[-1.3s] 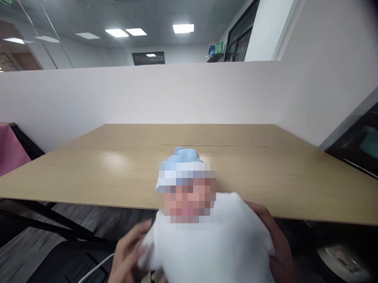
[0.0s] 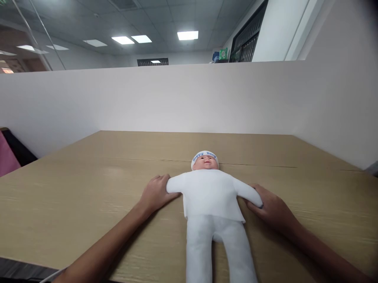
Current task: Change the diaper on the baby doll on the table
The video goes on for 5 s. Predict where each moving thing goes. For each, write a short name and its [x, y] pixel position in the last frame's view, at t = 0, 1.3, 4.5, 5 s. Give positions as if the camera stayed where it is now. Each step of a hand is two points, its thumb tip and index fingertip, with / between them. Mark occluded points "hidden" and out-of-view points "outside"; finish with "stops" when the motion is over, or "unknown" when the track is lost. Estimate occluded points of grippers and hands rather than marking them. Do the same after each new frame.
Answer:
baby doll in white outfit: [211, 208] [205, 158] stops
left hand: [178, 192]/[169, 188] [180, 156]/[175, 149] unknown
right hand: [249, 201]/[245, 192] [231, 159]/[236, 148] unknown

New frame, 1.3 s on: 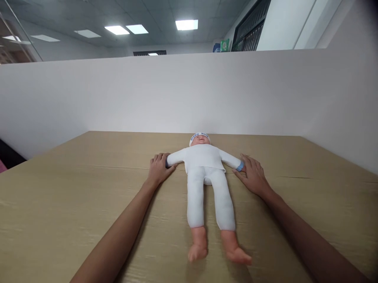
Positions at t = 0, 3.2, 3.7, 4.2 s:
baby doll in white outfit: [205, 167] [208, 174] stops

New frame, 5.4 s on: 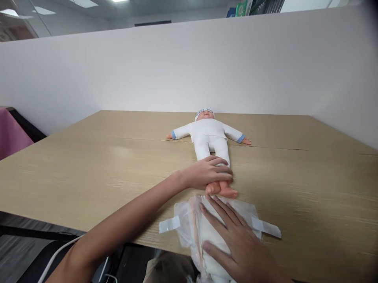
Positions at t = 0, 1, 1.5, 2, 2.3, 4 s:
baby doll in white outfit: [210, 138] [193, 107] [194, 106] [203, 126] [204, 134] [203, 143]
white disposable diaper: [216, 236] [203, 165] [204, 163] [204, 163] [204, 163] [203, 148]
left hand: [222, 184]/[229, 182] [225, 120]/[228, 111] [221, 122]/[225, 111] [193, 162]/[201, 151] [173, 175]/[195, 167] [196, 130]/[199, 136]
right hand: [205, 243]/[200, 208] [213, 130]/[200, 132] [212, 139]/[213, 132] unknown

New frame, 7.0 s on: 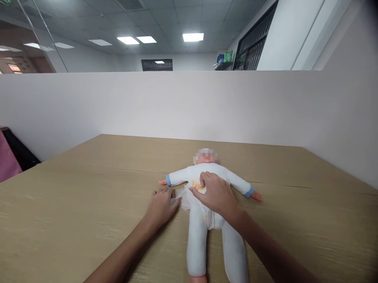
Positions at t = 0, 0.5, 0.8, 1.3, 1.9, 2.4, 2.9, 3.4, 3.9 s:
left hand: [179, 197]/[174, 201] [205, 180]/[201, 192] [198, 180]/[195, 180] [212, 217]/[211, 219] [210, 223]/[200, 224] [208, 220]/[206, 221] [206, 212]/[193, 205] [211, 212]/[209, 211] [193, 205]/[191, 200]
right hand: [193, 186]/[203, 188] [198, 188]/[205, 191] [202, 181]/[209, 188] [221, 217]/[220, 218] [219, 223]/[220, 228] [219, 231]/[216, 222] [224, 217]/[232, 212] [223, 216]/[223, 220] [247, 233]/[237, 216]

